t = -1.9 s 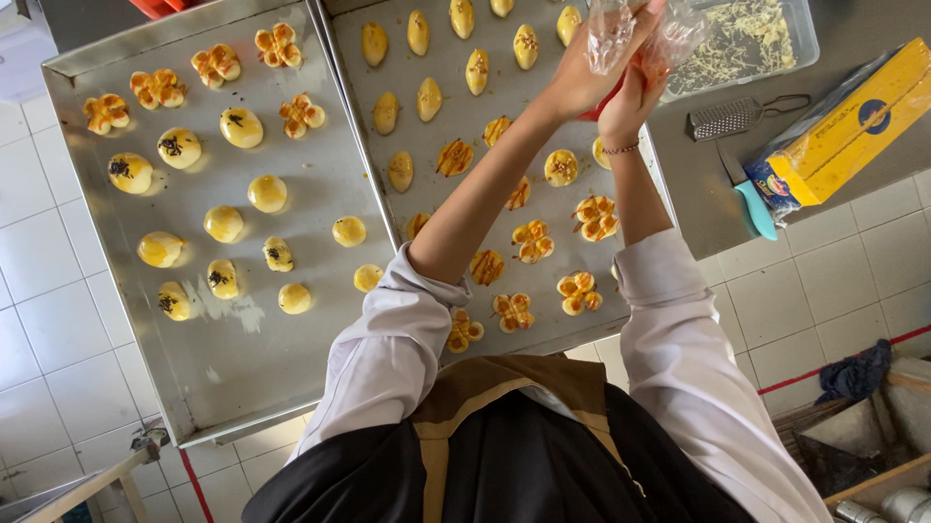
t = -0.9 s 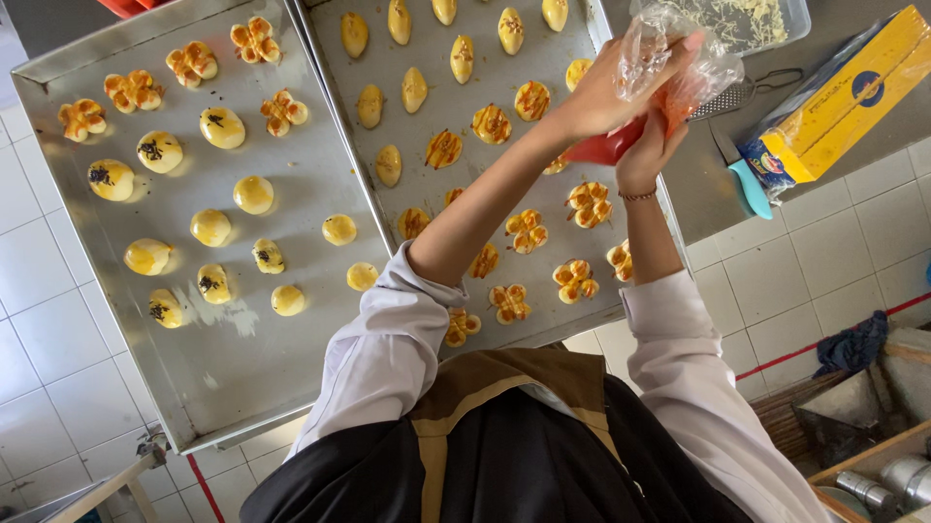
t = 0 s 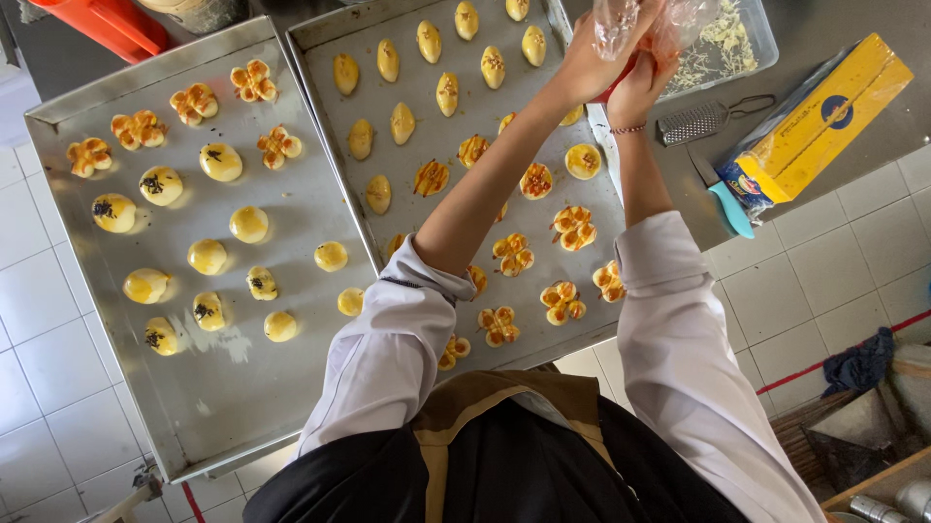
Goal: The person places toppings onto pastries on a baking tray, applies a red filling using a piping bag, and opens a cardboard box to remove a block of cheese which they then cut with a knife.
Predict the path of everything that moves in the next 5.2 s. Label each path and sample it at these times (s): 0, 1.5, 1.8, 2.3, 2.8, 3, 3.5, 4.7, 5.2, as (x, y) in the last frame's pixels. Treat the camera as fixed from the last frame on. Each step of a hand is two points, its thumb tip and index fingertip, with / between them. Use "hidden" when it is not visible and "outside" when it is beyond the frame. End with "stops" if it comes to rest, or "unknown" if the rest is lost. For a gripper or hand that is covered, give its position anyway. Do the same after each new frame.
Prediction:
clear piping bag with red filling: (647, 36) (664, 116) (705, 103) hidden hidden hidden hidden hidden hidden
yellow and blue cheese box: (818, 123) (818, 123) (818, 123) (818, 123) (818, 123) (818, 123) (818, 123) outside (896, 14)
clear plastic cling wrap: (786, 123) (786, 123) hidden hidden hidden hidden hidden (807, 96) (880, 43)
left hand: (644, 35)/outside (677, 103)/(699, 75) (624, 127)/(621, 62) outside (51, 497)/(65, 474) (105, 431)/(115, 410) (313, 358)/(324, 340) (769, 90)/(727, 56) (777, 109)/(727, 75)
right hand: (645, 46)/(649, 15) (662, 125)/(682, 111) (678, 99)/(689, 78) unknown

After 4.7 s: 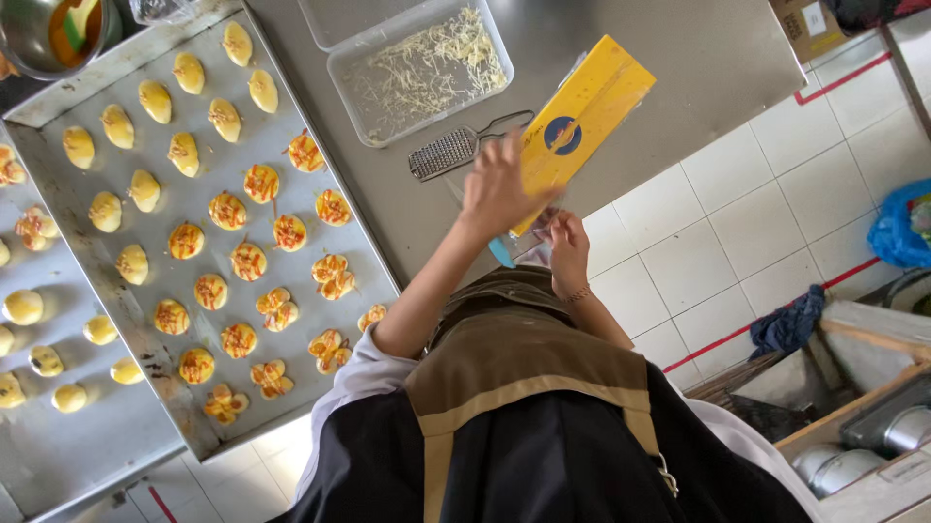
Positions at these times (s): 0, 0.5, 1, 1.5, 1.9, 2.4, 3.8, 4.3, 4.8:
yellow and blue cheese box: (575, 131) (580, 139) (589, 144) (565, 150) (534, 166) (472, 167) (452, 200) (565, 164) (675, 211)
clear plastic cling wrap: (550, 196) (601, 151) (624, 156) (588, 91) (578, 72) (513, 111) (562, 79) (629, 41) outside
left hand: (548, 171)/(506, 135) (558, 190)/(527, 145) (546, 200)/(564, 173) (538, 253)/(517, 168) (510, 280)/(483, 188) (472, 247)/(465, 166) (446, 271)/(446, 192) (508, 273)/(516, 171) (535, 300)/(600, 187)
right hand: (557, 220)/(550, 221) (609, 206)/(600, 225) (647, 218)/(653, 205) (599, 43)/(615, 35) outside (534, 157)/(523, 123) (593, 18)/(600, 14) unknown

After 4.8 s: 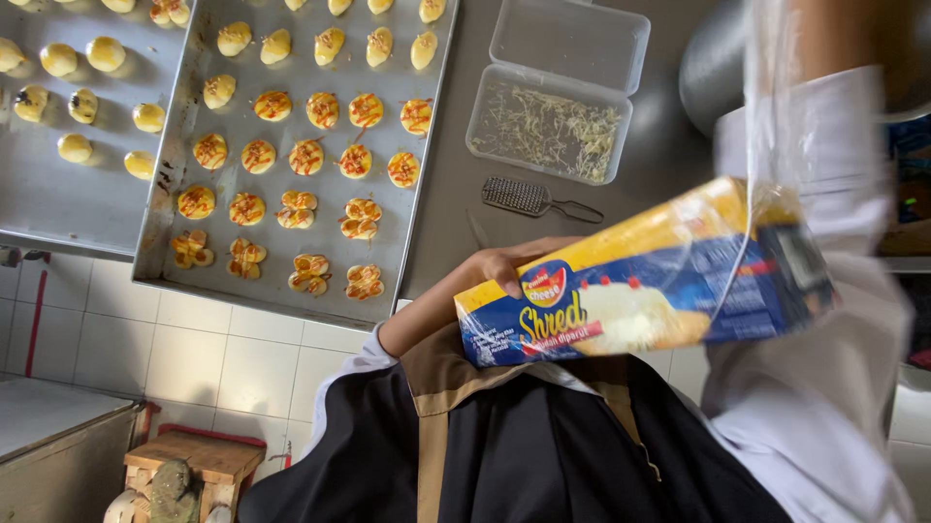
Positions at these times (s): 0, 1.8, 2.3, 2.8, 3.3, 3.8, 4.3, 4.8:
yellow and blue cheese box: (647, 283) (655, 286) (629, 275) (648, 294) (651, 300) (659, 276) (659, 276) (649, 276)
clear plastic cling wrap: (768, 131) (803, 204) (829, 222) (852, 238) (809, 295) (727, 224) (631, 251) (605, 241)
left hand: (501, 290)/(603, 240) (841, 115)/(846, 127) unknown
right hand: (761, 131)/(784, 64) (718, 324)/(709, 275) (694, 312)/(670, 260) (771, 321)/(706, 247) (785, 325)/(776, 318) (670, 307)/(669, 306) (652, 298)/(649, 300) (687, 319)/(685, 231)

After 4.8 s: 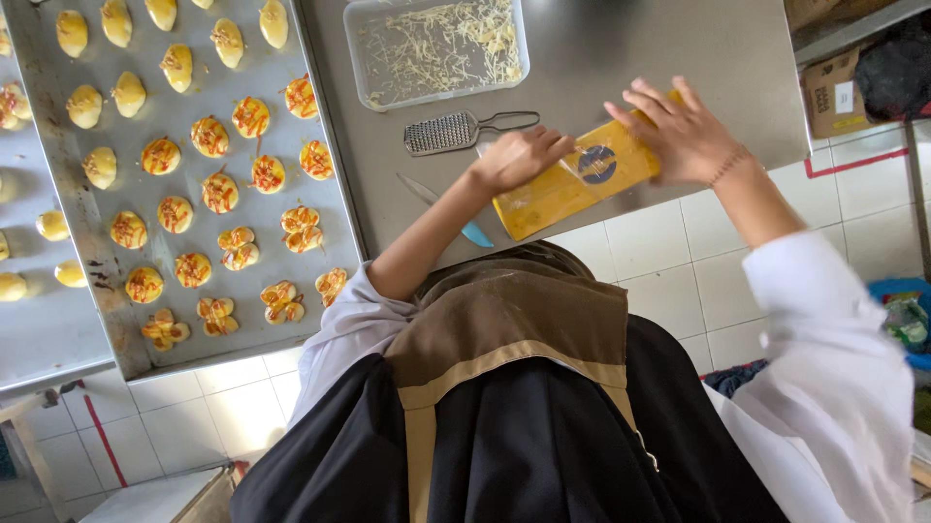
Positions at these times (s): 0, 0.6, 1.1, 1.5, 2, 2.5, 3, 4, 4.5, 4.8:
yellow and blue cheese box: (594, 167) (526, 155) (514, 148) (520, 157) (536, 157) (536, 181) (540, 196) (545, 167) (544, 208) (549, 188)
clear plastic cling wrap: (531, 153) (421, 116) (415, 147) (415, 140) (423, 129) (455, 151) (476, 132) (430, 168) (435, 185) (400, 196)
left hand: (556, 154)/(568, 137) (450, 169)/(469, 147) (503, 185)/(509, 177) (490, 187)/(505, 172) (438, 202)/(434, 202) (446, 178)/(463, 138) (458, 95)/(466, 90) (428, 141)/(436, 138) (428, 165)/(422, 160) (374, 161)/(374, 150)
right hand: (647, 194)/(609, 105) (605, 195)/(556, 90) (597, 176)/(530, 84) (598, 183)/(543, 105) (614, 181)/(548, 92) (611, 213)/(576, 131) (594, 216)/(606, 160) (527, 212)/(513, 131) (528, 241)/(507, 185) (537, 234)/(527, 160)

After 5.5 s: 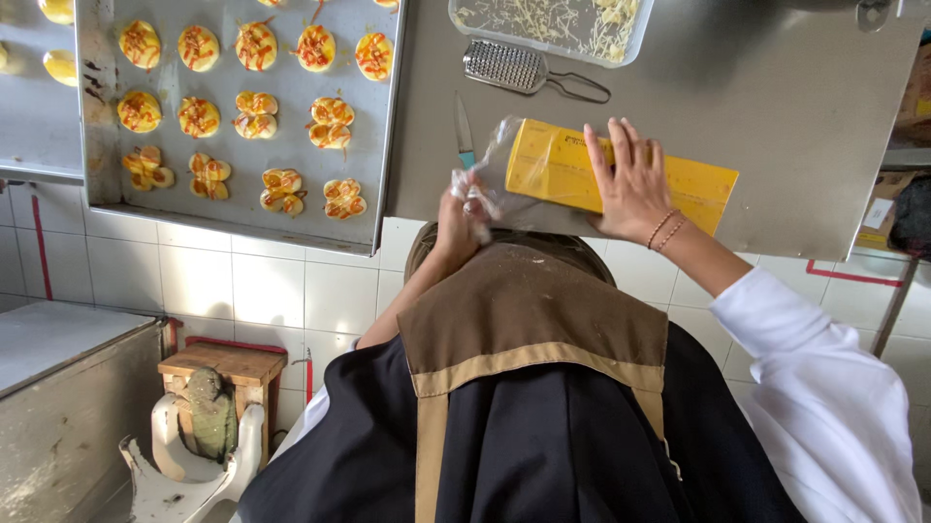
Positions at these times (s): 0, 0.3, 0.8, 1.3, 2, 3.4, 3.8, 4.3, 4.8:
yellow and blue cheese box: (620, 177) (614, 172) (628, 154) (630, 158) (633, 159) (629, 157) stops
clear plastic cling wrap: (477, 182) (447, 135) (499, 150) (462, 144) (433, 144) (513, 191) (515, 204) (483, 173) (547, 202)
left hand: (470, 169)/(484, 178) (431, 111)/(439, 121) (510, 156)/(492, 154) (461, 144)/(473, 141) (406, 128)/(410, 127) (509, 170)/(524, 155) (538, 199)/(563, 131) (530, 212)/(533, 209) (529, 214)/(538, 206)
right hand: (598, 216)/(590, 127) (589, 211)/(587, 128) (611, 196)/(591, 111) (613, 200)/(596, 118) (611, 202)/(608, 121) (528, 216)/(531, 210) (539, 232)/(545, 234) (541, 220)/(546, 212) (598, 224)/(605, 227)

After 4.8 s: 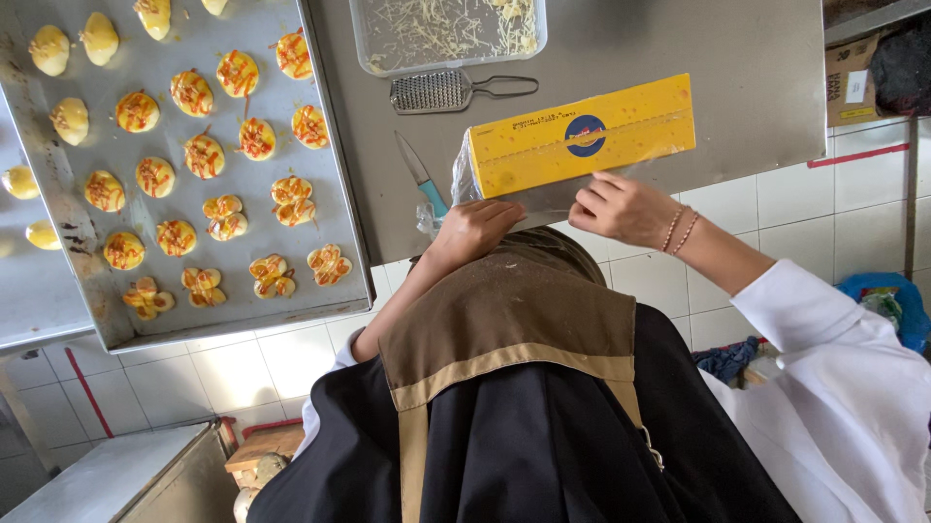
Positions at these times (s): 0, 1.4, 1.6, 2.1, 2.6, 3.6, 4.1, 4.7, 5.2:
yellow and blue cheese box: (582, 137) (582, 137) (582, 137) (578, 134) (575, 133) (572, 133) (567, 99) (570, 91) (576, 90)
clear plastic cling wrap: (524, 206) (544, 211) (558, 199) (571, 196) (627, 184) (541, 196) (484, 171) (469, 162) (471, 162)
left hand: (512, 221)/(518, 211) (493, 246)/(494, 230) (565, 198)/(564, 122) (570, 184)/(573, 105) (615, 186)/(632, 172) (525, 185)/(512, 153) (510, 138)/(508, 83) (508, 114)/(507, 68) (494, 91)/(495, 76)
right hand: (583, 205)/(589, 205) (630, 217)/(638, 218) (665, 175)/(683, 167) (656, 171)/(689, 167) (683, 191)/(686, 194) (578, 183)/(583, 182) (569, 147)/(570, 148) (510, 144)/(524, 148) (522, 130)/(537, 130)

